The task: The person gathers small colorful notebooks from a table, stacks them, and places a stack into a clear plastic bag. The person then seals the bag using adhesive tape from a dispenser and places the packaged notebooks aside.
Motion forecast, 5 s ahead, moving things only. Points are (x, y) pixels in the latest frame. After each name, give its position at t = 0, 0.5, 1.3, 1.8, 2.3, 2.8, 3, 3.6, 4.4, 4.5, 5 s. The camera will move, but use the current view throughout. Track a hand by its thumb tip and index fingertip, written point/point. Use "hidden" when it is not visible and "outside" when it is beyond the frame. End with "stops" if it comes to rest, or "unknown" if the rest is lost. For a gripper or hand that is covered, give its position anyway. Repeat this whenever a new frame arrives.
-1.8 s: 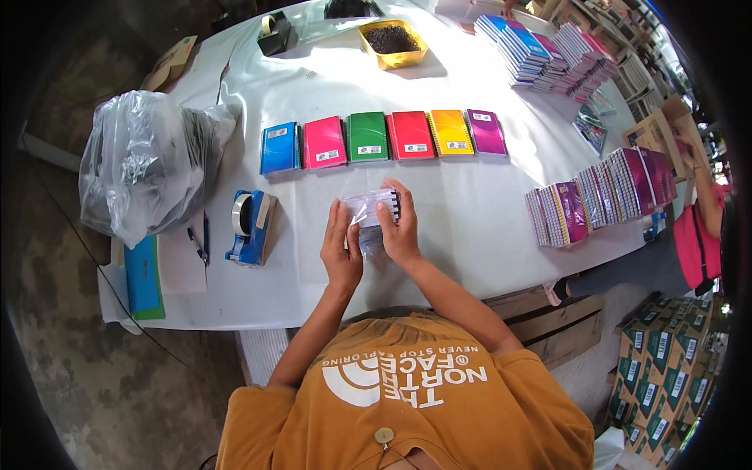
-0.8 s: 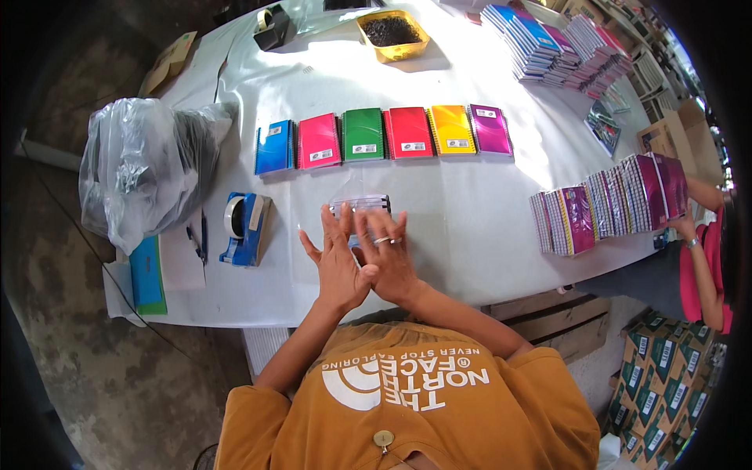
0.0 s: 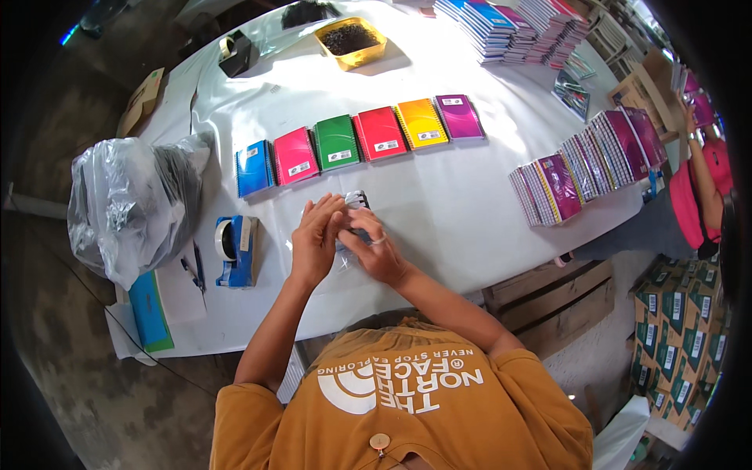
notebook stack in clear plastic bag: (348, 216) (334, 219) (343, 218) (340, 221) (341, 218) (338, 220) (333, 220) (316, 221) (357, 230) (349, 230) (352, 218)
left hand: (339, 217)/(343, 205) (213, 264)/(205, 259) (212, 297)/(217, 299) (329, 235)/(338, 257) (236, 281)/(236, 287) (211, 290)/(221, 291) (323, 222)/(341, 238) (349, 265)/(356, 265) (323, 250)/(301, 204) (345, 252)/(320, 207) (344, 237)/(323, 199)
right hand: (350, 235)/(344, 222) (350, 237)/(338, 228) (358, 229)/(342, 225) (355, 238)/(332, 219) (361, 229)/(332, 216) (364, 228)/(342, 200) (362, 232)/(343, 200) (311, 240)/(296, 185) (368, 203)/(366, 181) (370, 198)/(364, 174) (358, 238)/(369, 187)

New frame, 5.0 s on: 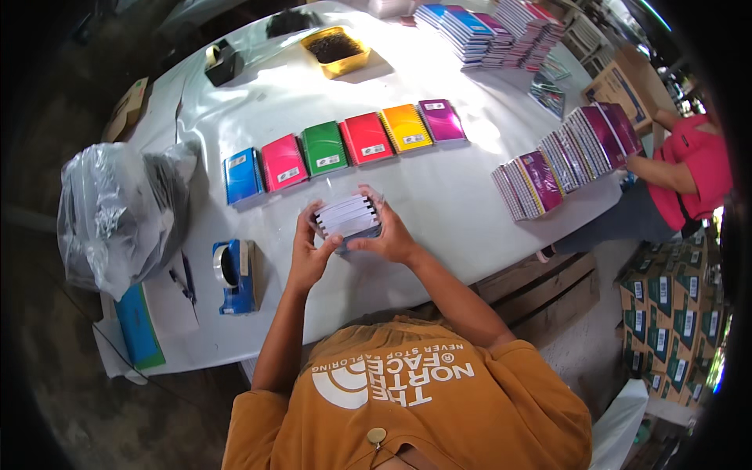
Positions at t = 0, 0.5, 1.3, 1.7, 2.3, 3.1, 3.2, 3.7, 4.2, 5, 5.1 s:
notebook stack in clear plastic bag: (347, 220) (347, 214) (350, 214) (341, 220) (348, 220) (344, 223) (341, 223) (345, 217) (538, 171) stops
blue tape dispenser: (235, 276) (235, 276) (235, 276) (235, 276) (235, 276) (235, 276) (235, 276) (235, 283) (211, 290) stops
left hand: (340, 238)/(317, 202) (362, 238)/(354, 216) (343, 215)/(345, 206) (291, 260)/(287, 245) (231, 330)/(239, 333) (352, 244)/(359, 260) (346, 243)/(351, 259) (254, 264)/(253, 261) (358, 268)/(338, 236) (370, 293)/(352, 265) (368, 289)/(351, 260)
right hand: (353, 239)/(362, 189) (357, 206)/(364, 182) (355, 233)/(350, 215) (360, 228)/(351, 219) (364, 223)/(362, 223) (362, 237)/(344, 224) (360, 241)/(342, 225) (362, 229)/(344, 188) (533, 206)/(552, 187) (443, 127)/(455, 118) (439, 130)/(440, 118)

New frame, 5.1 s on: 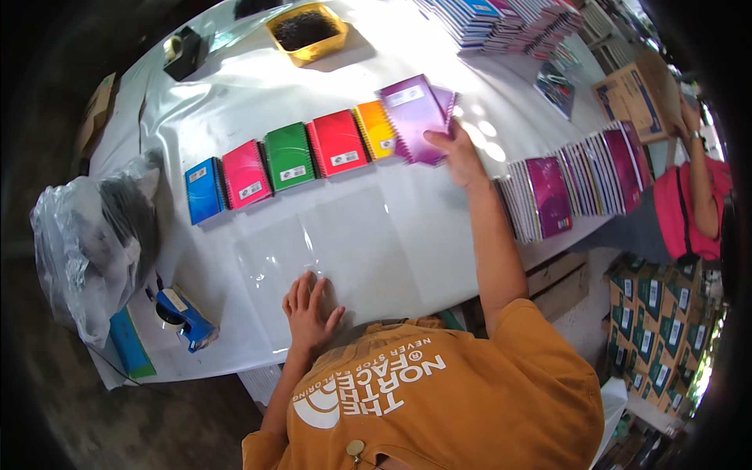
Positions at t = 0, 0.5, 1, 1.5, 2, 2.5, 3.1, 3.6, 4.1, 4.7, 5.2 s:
purple spiral notebook: (415, 117) (334, 288) (371, 246) (375, 236) (367, 241) (386, 236) (342, 260) (348, 257) (332, 268) (323, 317) (326, 264)
red spiral notebook: (337, 142) (337, 142) (337, 142) (334, 138) (392, 234) (414, 231) (384, 212) (358, 257) (340, 263) hidden hidden
yellow spiral notebook: (375, 129) (375, 129) (375, 129) (375, 129) (375, 129) (397, 137) (377, 255) (362, 254) (342, 262) (329, 319) (331, 266)
green spiral notebook: (289, 156) (289, 156) (289, 156) (289, 156) (289, 156) (289, 156) (290, 149) (384, 248) (368, 256) (356, 248) (384, 223)
pink spiral notebook: (246, 174) (246, 174) (246, 174) (246, 174) (246, 174) (246, 174) (246, 174) (246, 174) (318, 196) (345, 286) (361, 257)
left hand: (340, 308)/(321, 280) (318, 283)/(314, 254) (324, 253)/(302, 227) (330, 150)/(333, 139) (388, 184)/(390, 163) (365, 153)/(368, 147) (298, 175)/(297, 155) (312, 218)/(306, 187) (280, 227)/(275, 219) (317, 263)/(320, 252) (197, 217)/(195, 208)
right hand: (422, 136)/(424, 118) (341, 281)/(333, 263) (377, 239)/(366, 231) (385, 225)/(370, 219) (398, 238)/(390, 224) (425, 230)/(408, 223) (388, 245)/(366, 239) (390, 244)/(374, 238) (389, 246)/(362, 239) (356, 280)/(339, 269) (375, 249)/(352, 246)

